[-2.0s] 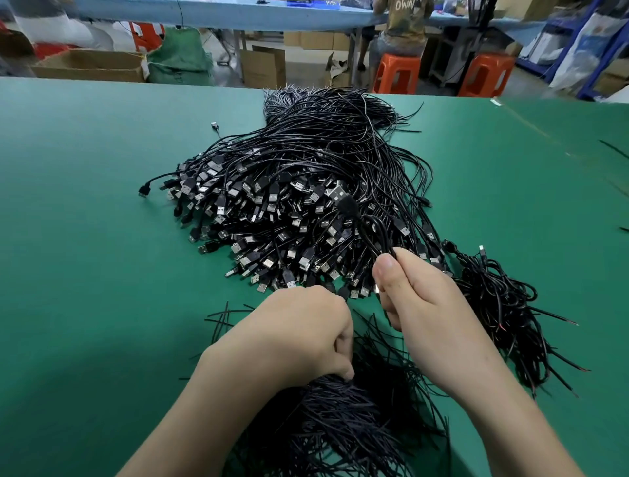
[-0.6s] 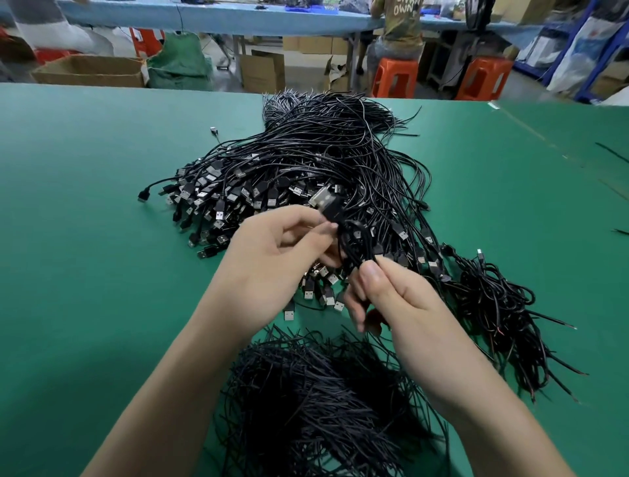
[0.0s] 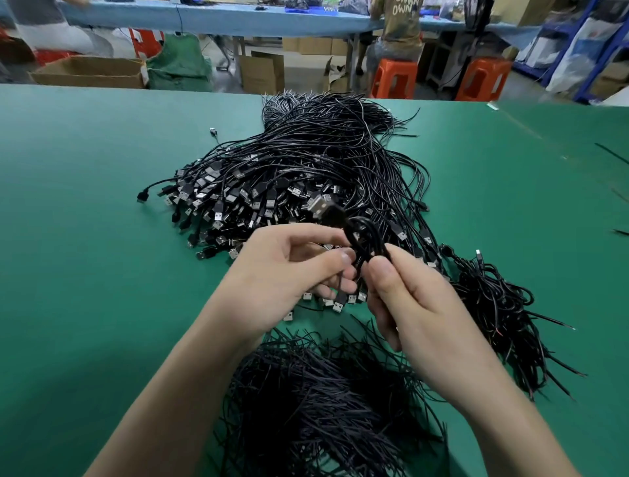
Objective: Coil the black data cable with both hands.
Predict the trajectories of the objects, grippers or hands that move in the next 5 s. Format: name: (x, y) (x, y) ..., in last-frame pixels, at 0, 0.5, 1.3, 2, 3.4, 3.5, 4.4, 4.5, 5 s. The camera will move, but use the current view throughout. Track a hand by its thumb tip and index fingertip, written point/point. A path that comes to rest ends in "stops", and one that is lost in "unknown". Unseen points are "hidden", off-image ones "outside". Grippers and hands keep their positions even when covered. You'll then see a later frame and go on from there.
black USB data cable: (371, 251) (384, 246) (376, 248) (375, 261) (368, 272) (370, 267) (390, 261) (396, 255) (407, 280)
black twist tie: (344, 258) (367, 262) (363, 265) (382, 284) (373, 271) (377, 263) (393, 264) hidden hidden
left hand: (344, 255)/(354, 246) (359, 264)/(375, 253) (365, 284)/(372, 251) (370, 281)/(383, 266) (378, 273)/(357, 299) (379, 266)/(362, 294) (385, 271)/(376, 202) (381, 272)/(395, 230) (395, 277)/(402, 260)
right hand: (372, 255)/(374, 299) (384, 250)/(380, 293) (381, 254)/(379, 305) (373, 274)/(379, 321) (371, 268)/(381, 277) (382, 258)/(388, 270) (404, 243)/(400, 256) (402, 248)/(399, 255) (412, 245)/(409, 252)

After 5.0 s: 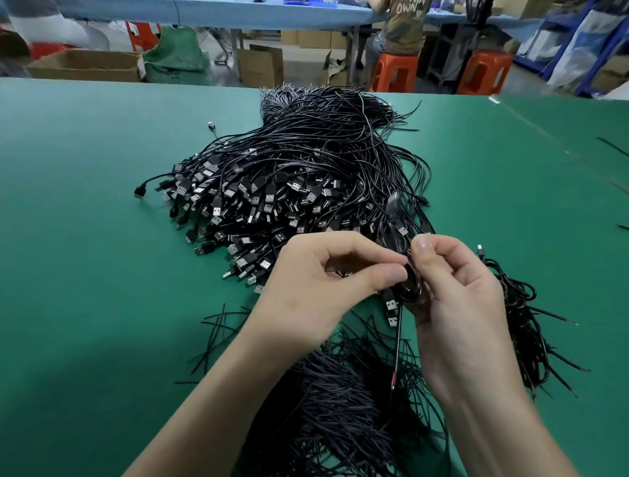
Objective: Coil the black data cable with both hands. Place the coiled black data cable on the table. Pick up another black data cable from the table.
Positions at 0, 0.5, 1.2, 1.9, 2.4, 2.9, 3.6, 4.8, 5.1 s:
black USB data cable: (409, 275) (411, 247) (389, 261) (396, 269) (481, 273) hidden hidden hidden hidden
black USB data cable: hidden hidden hidden hidden hidden hidden (415, 274) (426, 303) (432, 261)
left hand: (397, 272)/(404, 255) (382, 263)/(408, 226) (391, 272)/(377, 231) (362, 258)/(389, 251) (318, 218)/(322, 203) (324, 199)/(305, 196) (389, 367)/(355, 362) (398, 300)/(391, 334) (415, 284)/(390, 313)
right hand: (414, 239)/(411, 246) (409, 242)/(413, 248) (399, 244)/(400, 256) (389, 248)/(377, 257) (466, 263)/(475, 252) (413, 266)/(424, 247) (410, 239)/(368, 252) (472, 208)/(438, 229) (431, 229)/(396, 254)

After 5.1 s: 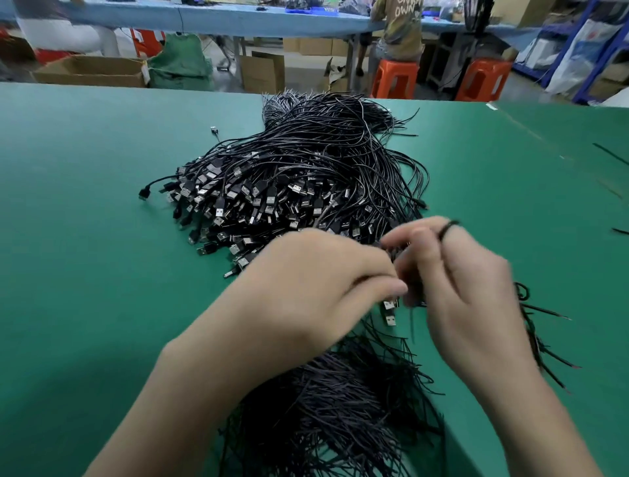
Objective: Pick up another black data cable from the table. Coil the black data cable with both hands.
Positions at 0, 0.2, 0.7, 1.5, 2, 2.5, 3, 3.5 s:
black USB data cable: (425, 258) (385, 295) (430, 265) (402, 322) (418, 241) (358, 293) (366, 312) (344, 265)
left hand: (408, 279)/(385, 307) (375, 252)/(359, 261) (390, 289)/(374, 324) (363, 244)/(363, 265) (366, 276)/(360, 300) (370, 260)/(346, 252) (362, 256)/(357, 268) (342, 220)/(341, 238)
right hand: (425, 228)/(391, 252) (382, 251)/(345, 319) (454, 213)/(405, 209) (413, 227)/(385, 240) (397, 244)/(373, 262) (344, 297)/(311, 329) (349, 280)/(309, 308) (355, 251)/(348, 273)

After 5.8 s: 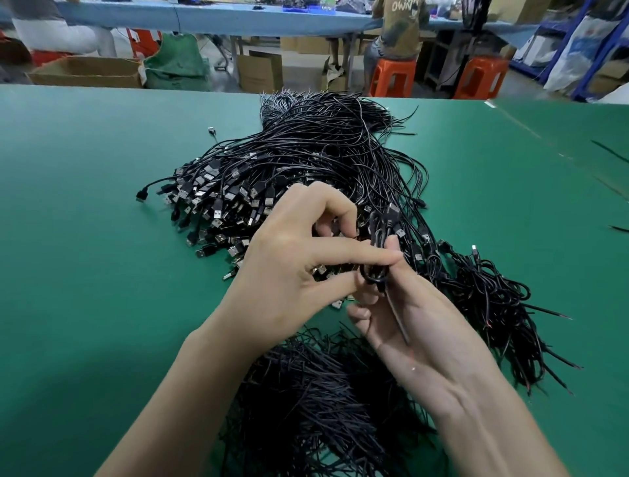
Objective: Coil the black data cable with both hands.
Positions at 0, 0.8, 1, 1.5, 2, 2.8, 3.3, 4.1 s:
black USB data cable: (377, 262) (365, 277) (365, 279) (359, 260) (374, 245) (377, 241) (386, 238) (374, 250)
black twist tie: hidden hidden hidden hidden hidden hidden (360, 253) (373, 255)
left hand: (366, 264)/(389, 240) (368, 257)/(382, 256) (368, 264)/(374, 266) (366, 251)/(374, 251) (332, 355)/(337, 345) (329, 268)/(353, 266) (354, 253)/(375, 242) (372, 253)/(385, 264)
right hand: (366, 247)/(350, 270) (369, 261)/(346, 293) (364, 260)/(352, 305) (360, 257)/(356, 300) (375, 250)/(385, 294) (380, 246)/(383, 289) (388, 240)/(385, 286) (373, 252)/(367, 297)

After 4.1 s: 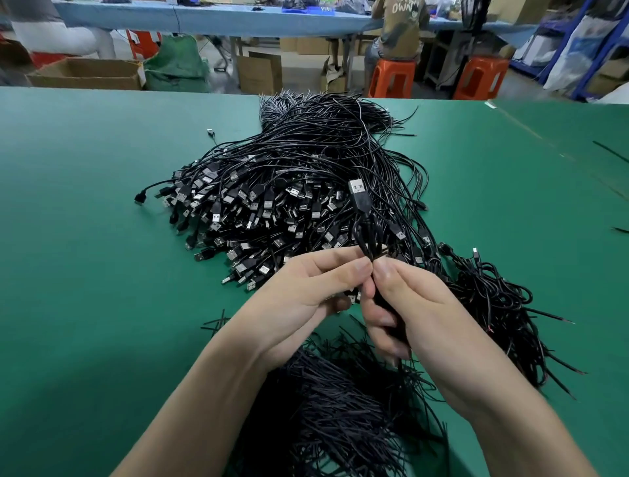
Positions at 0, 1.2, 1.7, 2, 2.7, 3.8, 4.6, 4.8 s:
black USB data cable: (374, 256) (363, 267) (370, 284) (391, 253) (392, 252) (382, 270) (391, 275) (391, 261)
black twist tie: (372, 261) (373, 259) (373, 274) hidden hidden (384, 266) (393, 261) (395, 260)
left hand: (372, 258)/(385, 270) (367, 263)/(372, 278) (379, 281)/(371, 304) (379, 268)/(380, 266) (377, 270)/(394, 223) (389, 296)/(395, 261) (388, 274)/(388, 259) (390, 270)/(372, 217)
right hand: (373, 258)/(367, 304) (380, 262)/(387, 247) (375, 265)/(384, 277) (393, 255)/(394, 269) (394, 253)/(395, 265) (394, 251)/(397, 262) (400, 245)/(403, 260) (403, 243)/(408, 261)

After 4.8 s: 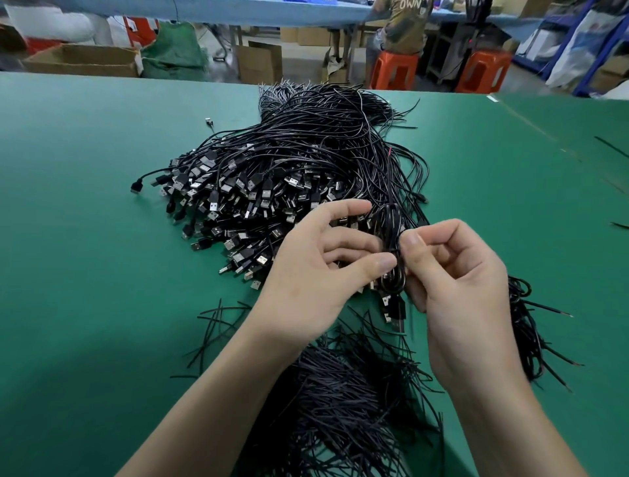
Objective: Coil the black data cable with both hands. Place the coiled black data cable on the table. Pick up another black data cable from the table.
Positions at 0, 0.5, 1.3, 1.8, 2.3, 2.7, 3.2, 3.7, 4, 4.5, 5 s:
black USB data cable: (391, 251) (413, 273) (488, 258) hidden hidden hidden hidden hidden hidden hidden hidden
black USB data cable: hidden hidden hidden hidden (393, 253) (383, 249) (422, 320) (433, 246) (395, 277) (395, 275) (424, 267)
left hand: (390, 260)/(372, 206) (374, 252)/(410, 240) (281, 173)/(282, 156) (290, 176)/(292, 184) (404, 335)/(385, 324) (360, 245)/(385, 237) (384, 276)/(390, 291) (398, 275)/(365, 297) (368, 214)/(366, 238) (390, 258)/(371, 276) (384, 276)/(393, 304)
right hand: (403, 232)/(408, 250) (404, 259)/(414, 263) (475, 264)/(477, 238) (450, 254)/(454, 230) (386, 242)/(344, 268) (367, 243)/(369, 304) (435, 215)/(410, 257) (422, 221)/(384, 237) (390, 231)/(353, 290) (396, 236)/(376, 293) (436, 213)/(395, 219)

